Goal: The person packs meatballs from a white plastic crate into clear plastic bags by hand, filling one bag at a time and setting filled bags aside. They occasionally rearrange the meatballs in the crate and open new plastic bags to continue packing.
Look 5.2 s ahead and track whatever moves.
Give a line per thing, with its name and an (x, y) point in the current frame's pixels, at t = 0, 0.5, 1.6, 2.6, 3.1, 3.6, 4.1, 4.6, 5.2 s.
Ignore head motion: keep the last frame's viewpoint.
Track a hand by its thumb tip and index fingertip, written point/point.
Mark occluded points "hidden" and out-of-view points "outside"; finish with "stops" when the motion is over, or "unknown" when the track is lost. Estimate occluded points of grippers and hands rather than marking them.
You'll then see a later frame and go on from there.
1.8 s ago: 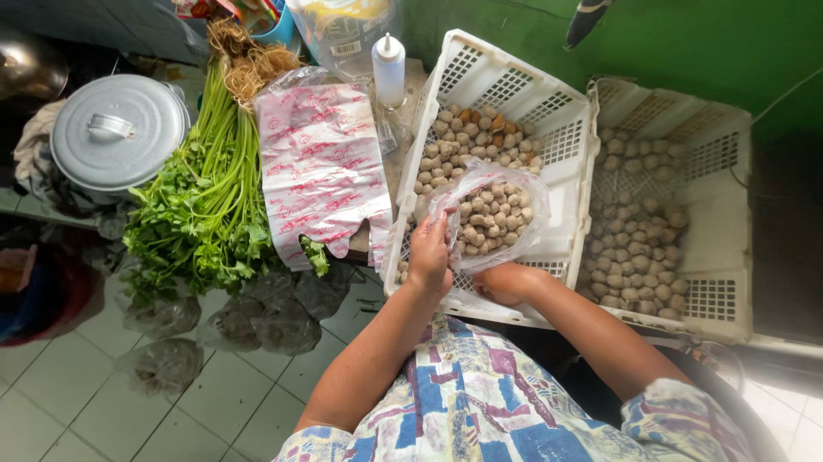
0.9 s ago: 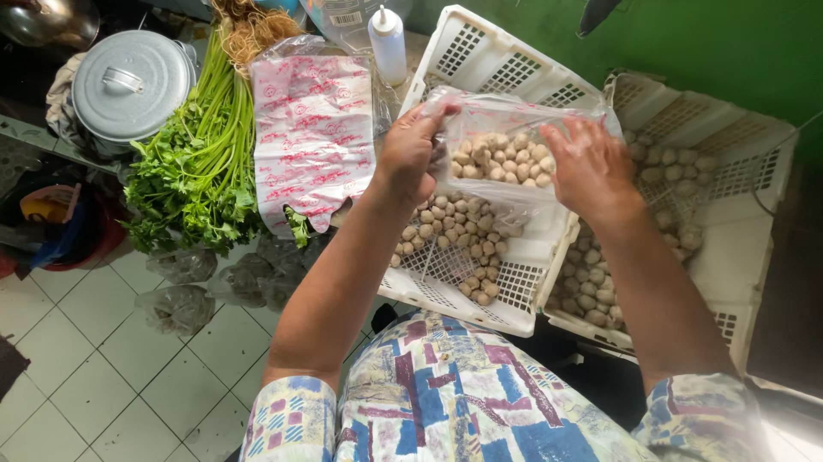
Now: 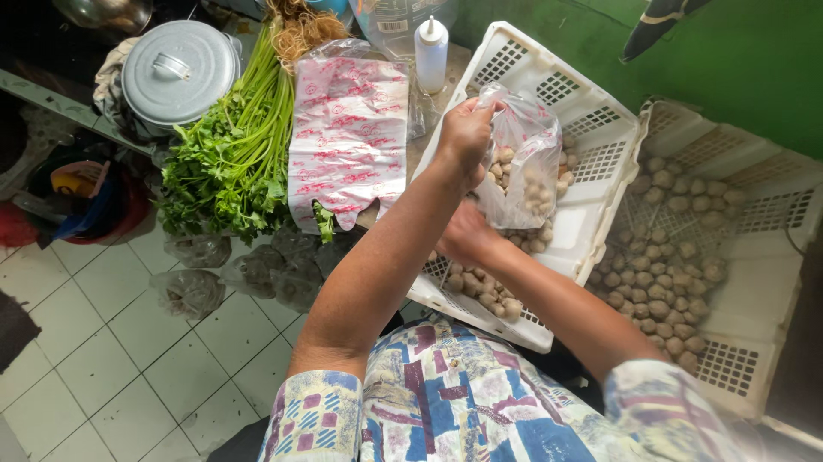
clear plastic bag of meatballs: (519, 160) (501, 180) (496, 232) (489, 237) stops
left hand: (492, 99)/(504, 104) (474, 133)/(484, 136) (452, 219)/(458, 213) (445, 226)/(453, 225) (436, 220)/(445, 217) (442, 224)/(449, 221) (453, 222)/(462, 216) (442, 226)/(452, 220) (440, 227)/(449, 225)
right hand: (433, 234)/(425, 199) (445, 293)/(432, 278) (492, 314)/(485, 308) (508, 321)/(508, 316) (512, 311)/(509, 312) (485, 302)/(476, 295) (503, 322)/(496, 311) (504, 313)/(499, 303) (501, 308)/(487, 290)

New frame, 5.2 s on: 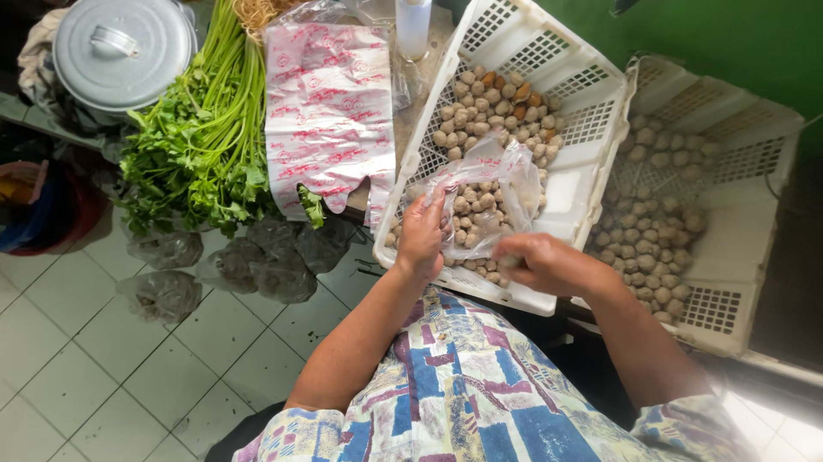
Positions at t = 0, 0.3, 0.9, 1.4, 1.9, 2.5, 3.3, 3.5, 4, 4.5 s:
right hand: (509, 272)/(493, 255) (500, 262)/(490, 251) (512, 275)/(506, 268) (472, 264)/(460, 256) (490, 269)/(470, 255) (478, 260)/(466, 253) (501, 269)/(498, 266) (503, 269)/(500, 264) (501, 252)/(493, 231) (509, 257)/(502, 247)

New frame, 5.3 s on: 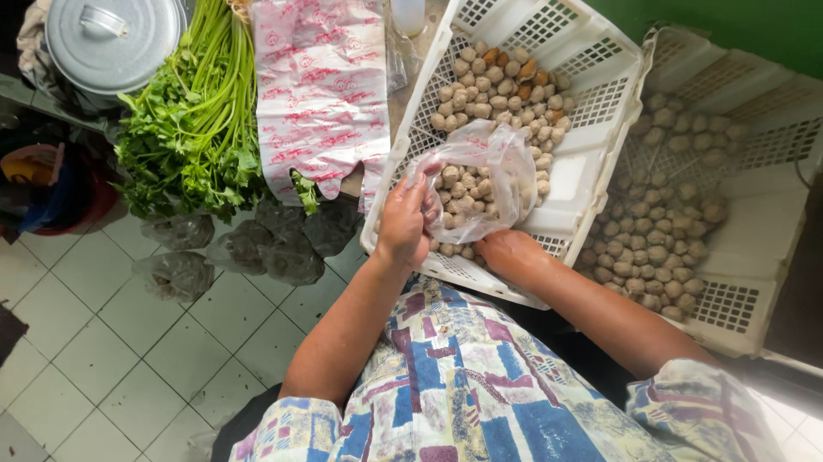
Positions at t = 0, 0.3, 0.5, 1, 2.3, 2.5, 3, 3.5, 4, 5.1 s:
clear plastic bag of meatballs: (478, 184) (479, 185) (479, 189) (478, 190) (479, 178) (502, 134) (493, 156) (479, 163) stops
left hand: (423, 179)/(439, 168) (421, 182)/(437, 173) (422, 182)/(437, 171) (423, 182)/(438, 170) (434, 162)/(444, 157) (444, 96)/(453, 97) (449, 164)/(448, 157) (434, 164)/(440, 160) (424, 154)/(447, 157) (424, 157)/(444, 154)
right hand: (485, 250)/(486, 247) (483, 251)/(483, 246) (497, 258)/(484, 251) (500, 267)/(498, 263) (480, 169)/(482, 147) (511, 148)/(538, 77) (481, 236)/(487, 233) (475, 265)/(462, 259) (452, 252)/(441, 247) (476, 191)/(470, 175)

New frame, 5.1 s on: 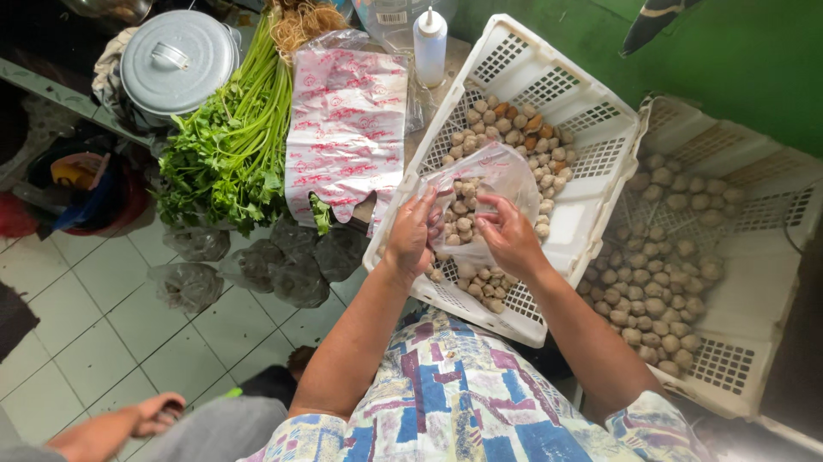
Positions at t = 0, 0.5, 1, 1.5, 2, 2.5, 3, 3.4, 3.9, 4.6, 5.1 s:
left hand: (431, 190)/(450, 190) (437, 218)/(443, 201) stops
right hand: (476, 226)/(472, 211) (475, 282)/(473, 273) (465, 242)/(464, 222) (426, 277)/(423, 270) (460, 291)/(459, 282) (466, 289)/(455, 275) (452, 280)/(459, 283) (476, 283)/(470, 281) (454, 269)/(440, 265) (470, 257)/(466, 238) (465, 278)/(462, 272)

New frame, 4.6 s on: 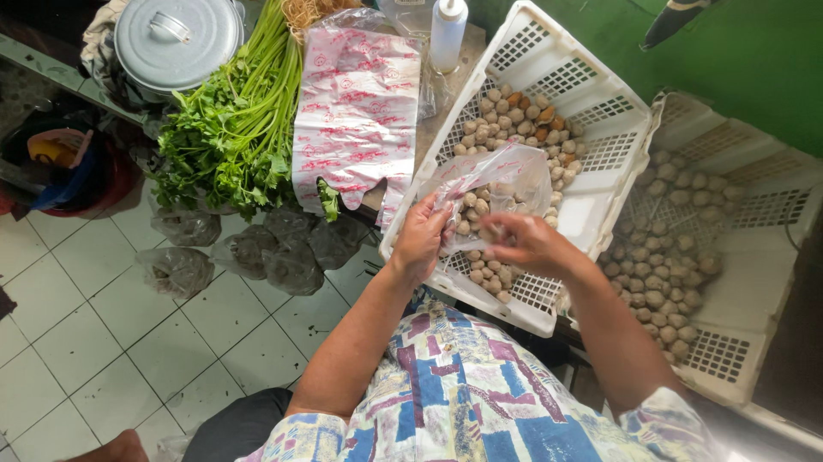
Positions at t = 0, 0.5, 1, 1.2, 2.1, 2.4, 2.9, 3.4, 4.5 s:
right hand: (487, 248)/(482, 229) (474, 268)/(470, 263) (490, 289)/(482, 277) (496, 275)/(492, 254) (468, 257)/(453, 249) (483, 274)/(476, 257) (452, 270)/(455, 264) (490, 271)/(486, 253) (504, 262)/(501, 256)

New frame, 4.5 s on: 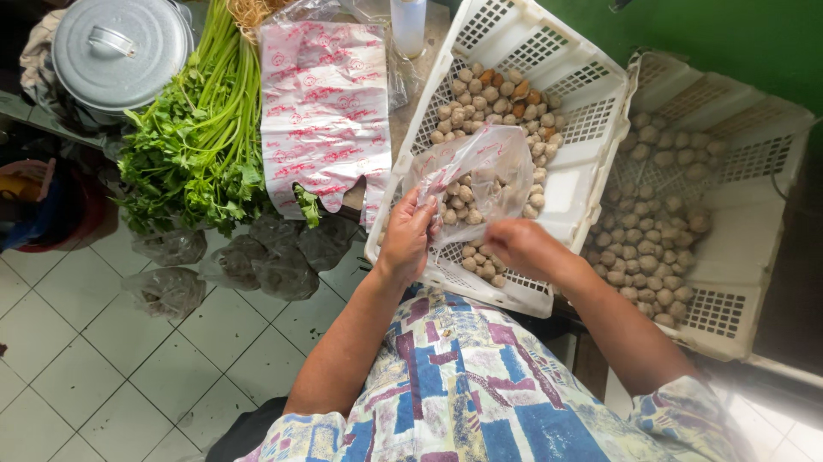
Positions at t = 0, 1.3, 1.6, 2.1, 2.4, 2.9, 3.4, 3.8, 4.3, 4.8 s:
right hand: (492, 246)/(489, 240) (482, 259)/(486, 257) (493, 269)/(487, 252) (473, 264)/(468, 257) (465, 264)/(465, 261) (490, 266)/(483, 254) (499, 199)/(509, 172) (477, 254)/(476, 253) (475, 263)/(467, 249) (469, 258)/(461, 246)

